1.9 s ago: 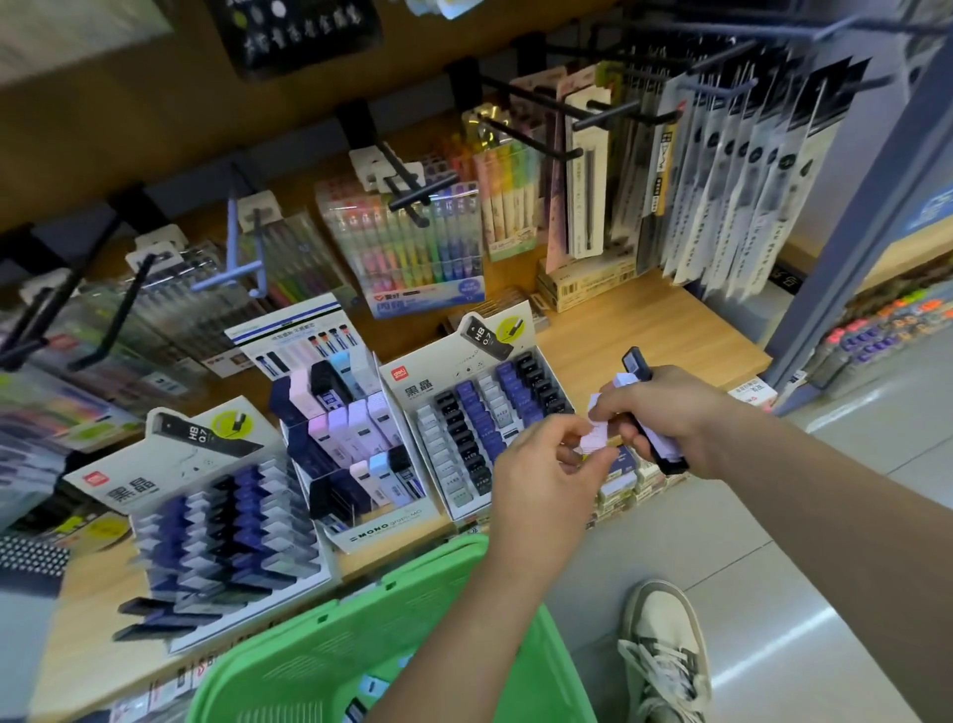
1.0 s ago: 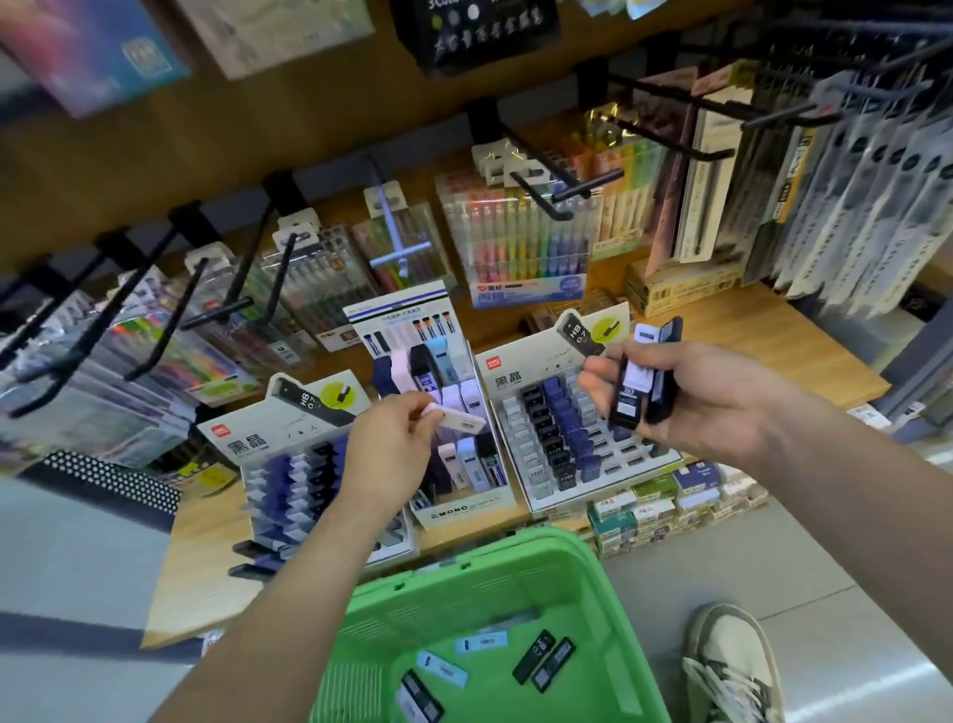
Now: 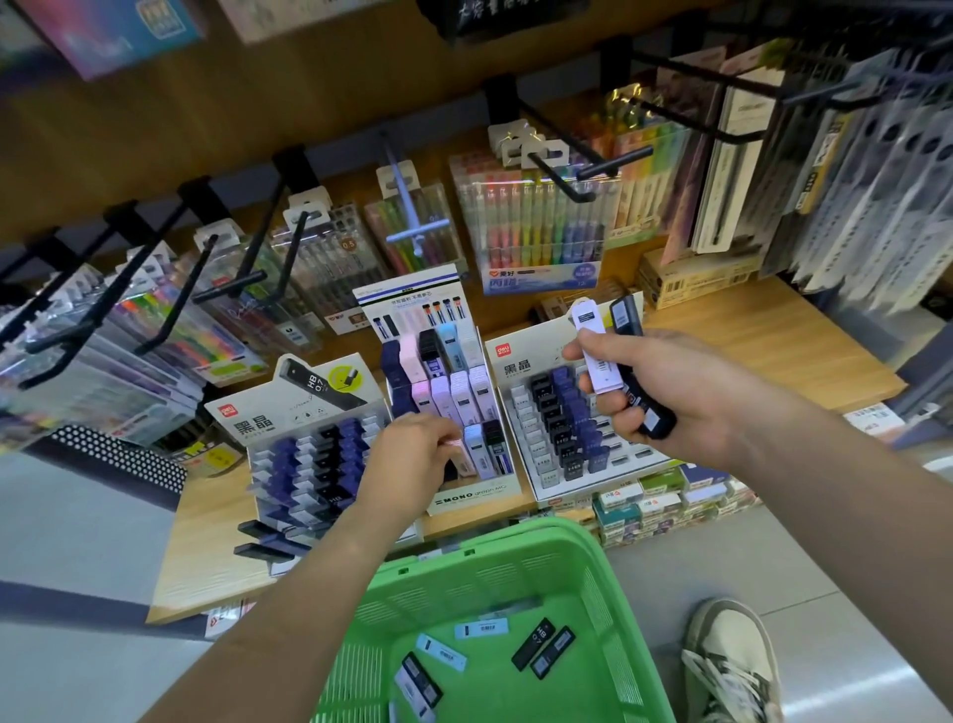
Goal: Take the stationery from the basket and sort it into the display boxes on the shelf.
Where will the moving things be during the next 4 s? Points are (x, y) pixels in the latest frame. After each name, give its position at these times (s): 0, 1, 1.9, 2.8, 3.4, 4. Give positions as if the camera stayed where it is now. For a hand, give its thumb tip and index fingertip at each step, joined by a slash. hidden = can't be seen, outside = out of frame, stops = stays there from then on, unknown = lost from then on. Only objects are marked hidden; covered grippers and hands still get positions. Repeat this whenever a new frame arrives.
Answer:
lavender pencil lead case: (596, 346) (470, 424) (453, 398) (464, 399) stops
black striped MONO lead case: (645, 404) (548, 403) (565, 379) (562, 378) (502, 408) (462, 424)
black HB 0.5 lead case: (630, 335) (551, 371) (584, 346) (575, 335) (542, 374) (492, 376)
left hand: (452, 436)/(458, 428) (447, 436)/(441, 411) (432, 391)/(425, 381) (454, 390)/(461, 364) (473, 420)/(472, 387) (429, 401)/(434, 370)
right hand: (575, 338)/(559, 358) (501, 428)/(500, 407) (543, 348)/(535, 351) (539, 365)/(537, 359) (487, 382)/(494, 395) (450, 406)/(458, 409)

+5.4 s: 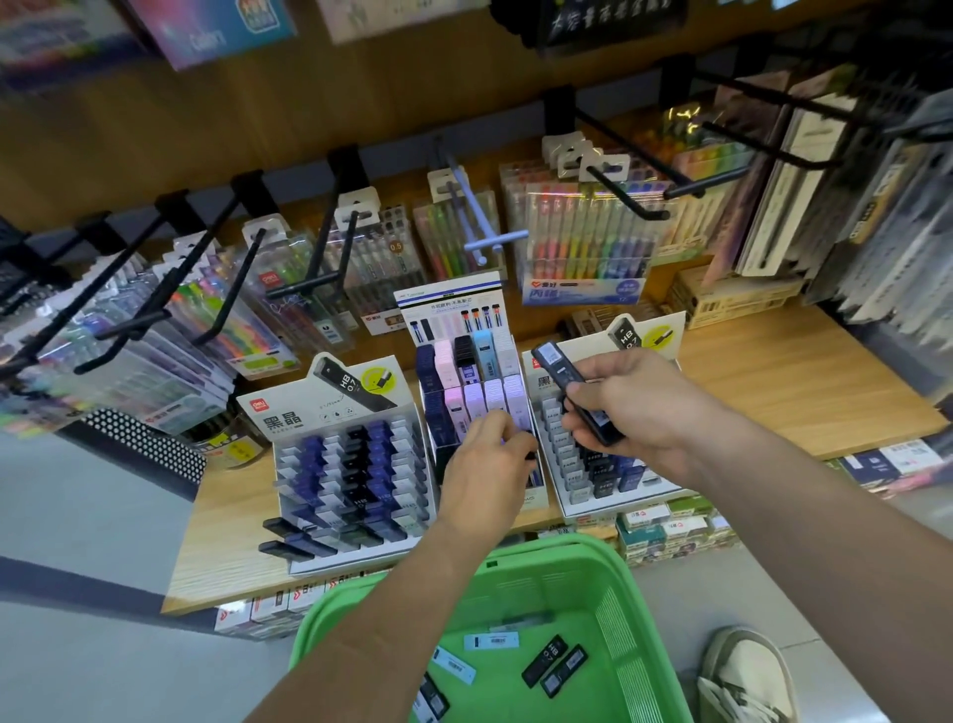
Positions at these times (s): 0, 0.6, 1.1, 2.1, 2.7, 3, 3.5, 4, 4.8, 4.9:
black HB 0.5 lead case: (578, 394) (520, 392) (428, 407) (278, 500) (289, 507) stops
lavender pencil lead case: (423, 708) (423, 708) (423, 708) (423, 708) (423, 708) (423, 708) (423, 708) (448, 692) (486, 668) (488, 660)
black HB 0.7 lead case: (433, 695) (433, 695) (433, 695) (433, 695) (433, 695) (433, 695) (433, 695) (453, 679) (485, 653) (487, 645)
black HB 0.7 lead case: (543, 660) (543, 660) (543, 660) (543, 660) (543, 660) (543, 660) (543, 660) (538, 674) (518, 651) (530, 649)
black HB 0.7 lead case: (564, 671) (564, 671) (564, 671) (564, 671) (564, 671) (564, 671) (564, 671) (553, 691) (526, 663) (536, 661)
left hand: (530, 457)/(527, 444) (468, 374)/(463, 363) (385, 395)/(386, 382) (258, 491)/(268, 482) (269, 495)/(286, 484) (258, 489)/(282, 478) (355, 685)/(408, 650) (420, 704)/(447, 647) (476, 674)/(474, 635) (480, 662)/(478, 623)
right hand: (567, 391)/(554, 389) (525, 374)/(514, 394) (550, 411)/(539, 418) (416, 511)/(400, 487) (416, 505)/(398, 476) (428, 496)/(406, 481) (556, 662)/(510, 624) (578, 693)/(541, 648) (513, 660)/(523, 663) (518, 656)/(526, 671)

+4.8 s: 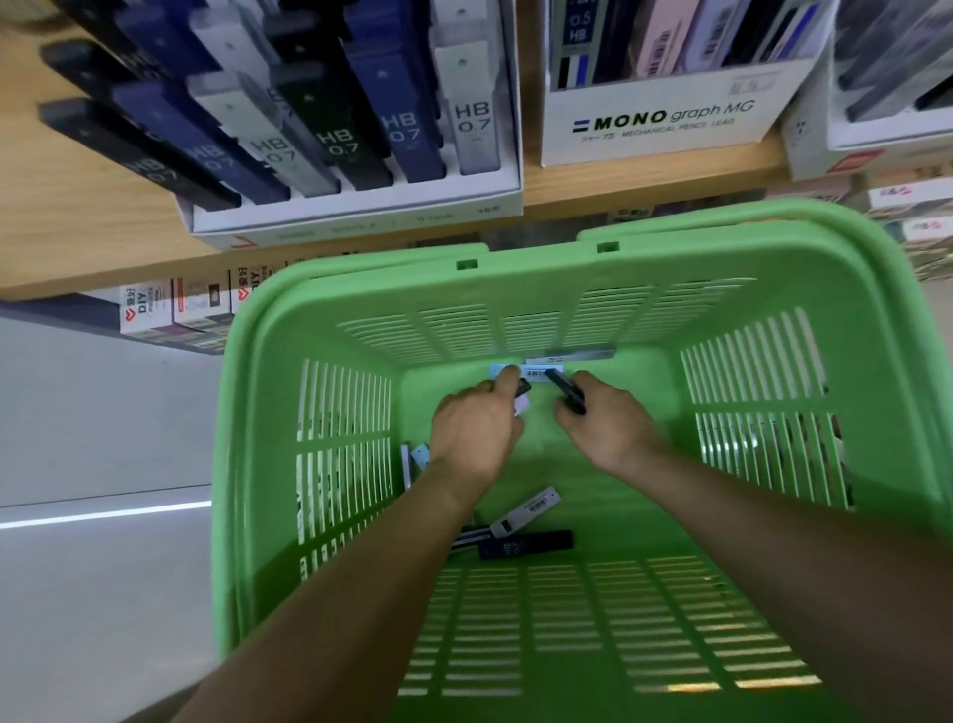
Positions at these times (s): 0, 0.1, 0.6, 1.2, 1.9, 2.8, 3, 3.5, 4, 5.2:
lavender pencil lead case: (520, 402) (521, 394) (552, 405) hidden hidden outside outside outside outside outside
black HB 0.7 lead case: (521, 388) (523, 379) (543, 390) hidden hidden hidden hidden hidden hidden hidden
light blue pencil lead case: (530, 373) (530, 373) (582, 366) hidden hidden hidden hidden hidden hidden hidden
black HB 0.7 lead case: (564, 388) (579, 387) (605, 392) hidden hidden hidden hidden hidden hidden hidden
black HB 0.7 lead case: (573, 401) (587, 400) (587, 445) hidden hidden hidden hidden hidden hidden hidden
left hand: (508, 409)/(507, 367) (513, 396)/(512, 354) (585, 396)/(583, 409) unknown
right hand: (558, 397)/(572, 401) (566, 394)/(573, 409) (560, 362)/(539, 382) unknown

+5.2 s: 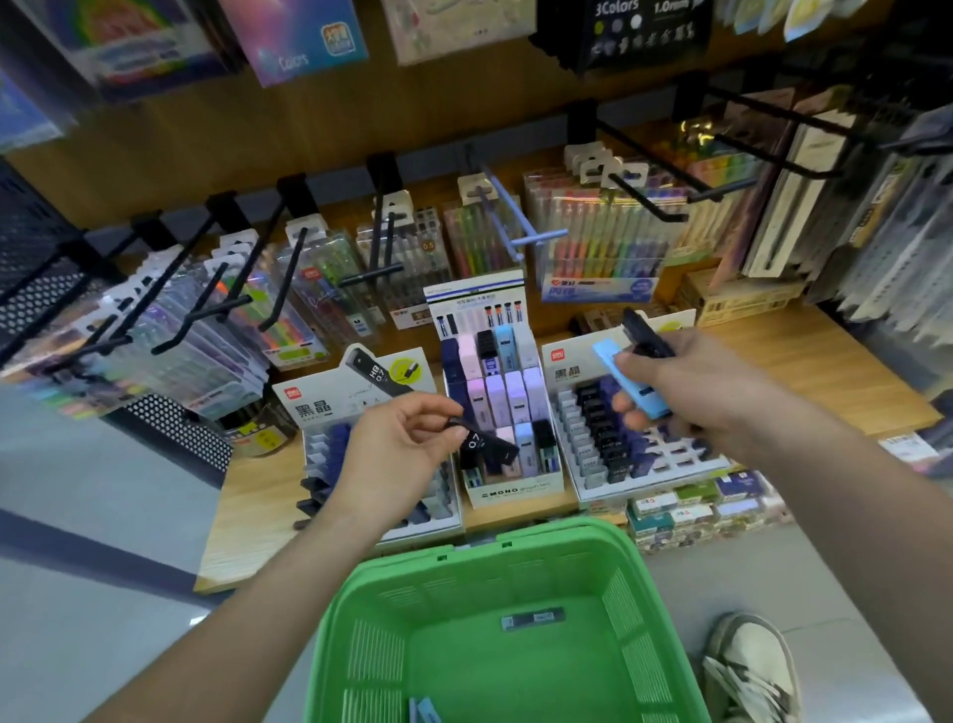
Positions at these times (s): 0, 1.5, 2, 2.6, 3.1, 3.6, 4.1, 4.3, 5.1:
light blue pencil lead case: (630, 379) (785, 402) (672, 399) (616, 392) (601, 383) (556, 413) (580, 412) (579, 432) (503, 327)
black HB 0.7 lead case: (648, 338) (804, 376) (690, 373) (634, 370) (623, 372) (615, 369) (615, 355) (604, 371) (638, 367)
black HB 0.7 lead case: (645, 353) (804, 391) (725, 387) (637, 383) (625, 387) (615, 383) (610, 374) (600, 389) (645, 402)
left hand: (460, 431)/(466, 412) (702, 449)/(698, 456) (513, 402)/(510, 377) (474, 377)/(472, 365) (494, 397)/(494, 395) (541, 429)/(542, 398) (580, 442)/(580, 431) (567, 425)/(559, 376) (505, 311)/(482, 323)
right hand: (614, 353)/(614, 362) (777, 395)/(775, 396) (663, 394)/(666, 398) (615, 388)/(610, 392) (608, 399)/(604, 394) (571, 407)/(580, 404) (557, 387)/(583, 383) (549, 409)/(570, 405) (615, 382)/(601, 375)

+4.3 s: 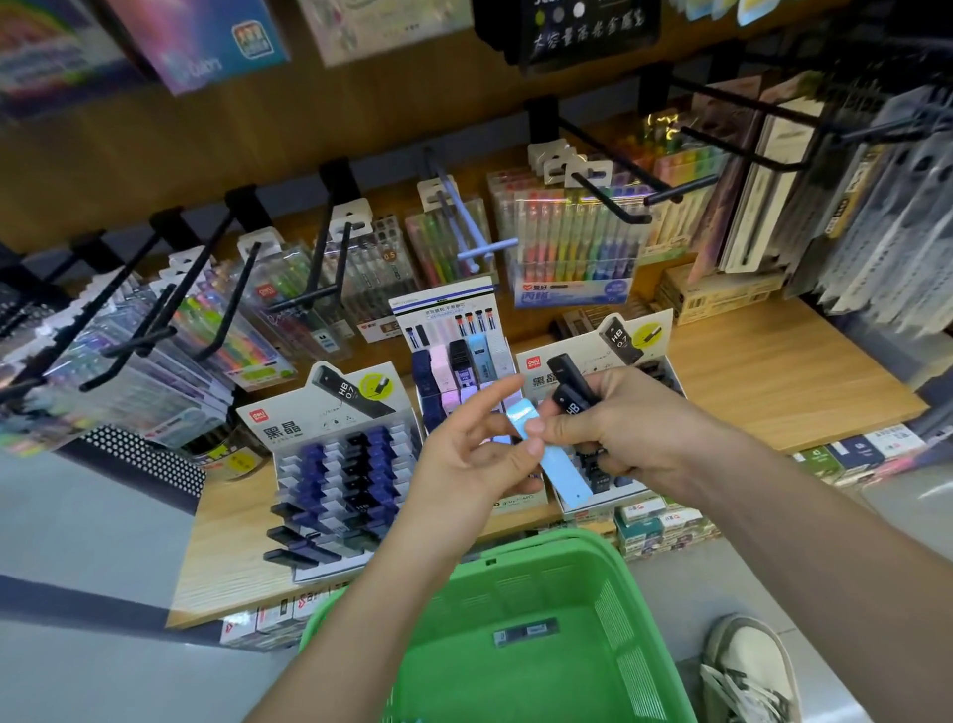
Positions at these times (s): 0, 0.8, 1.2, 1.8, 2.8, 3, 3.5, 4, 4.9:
light blue pencil lead case: (548, 452) (473, 338) (477, 340) hidden (478, 352) stops
black HB 0.7 lead case: (573, 383) (612, 376) (609, 376) (610, 369) (571, 376) (544, 395) (467, 401) (326, 502) (483, 413)
black HB 0.7 lead case: (570, 402) (620, 411) (615, 405) (595, 396) (517, 412) (494, 429) (335, 459) (279, 516) (337, 511)
left hand: (537, 443)/(528, 390) (475, 320)/(453, 332) (481, 335)/(472, 328) (477, 337)/(467, 338) (528, 431)/(528, 350) (505, 435)/(504, 369) (346, 463)/(342, 448) (298, 501)/(295, 459) (324, 499)/(319, 484)
right hand: (518, 426)/(539, 421) (588, 392)/(573, 386) (582, 388)/(572, 385) (565, 374)/(561, 378) (524, 385)/(523, 368) (502, 394)/(489, 388) (449, 423)/(450, 412) (311, 528)/(304, 515) (481, 428)/(473, 420)

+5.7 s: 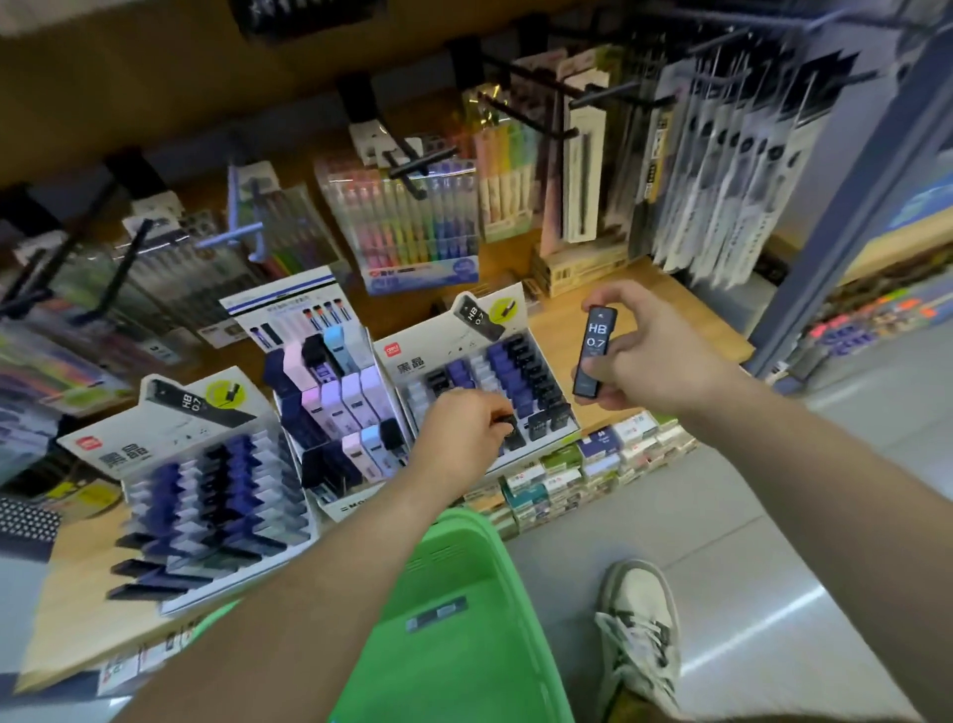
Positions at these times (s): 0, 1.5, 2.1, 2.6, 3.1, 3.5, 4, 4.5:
black HB 0.7 lead case: (594, 352) (510, 403) (518, 424) (514, 437) hidden hidden hidden hidden
black HB 0.7 lead case: (509, 431) (537, 425) (537, 425) (537, 425) hidden hidden hidden hidden
light blue pencil lead case: hidden hidden hidden hidden hidden (326, 720) outside outside
grey translucent lead case: (436, 613) (436, 613) (436, 613) (436, 613) (436, 613) (423, 618) outside outside
left hand: (508, 416)/(511, 412) (503, 389)/(506, 377) (520, 401)/(524, 390) (502, 408)/(509, 408) outside/(342, 721) outside/(348, 711) outside outside
right hand: (588, 367)/(578, 315) (608, 359)/(588, 361) (608, 369)/(584, 374) (560, 411)/(543, 420) (457, 635)/(442, 614) (456, 636)/(435, 603) outside outside

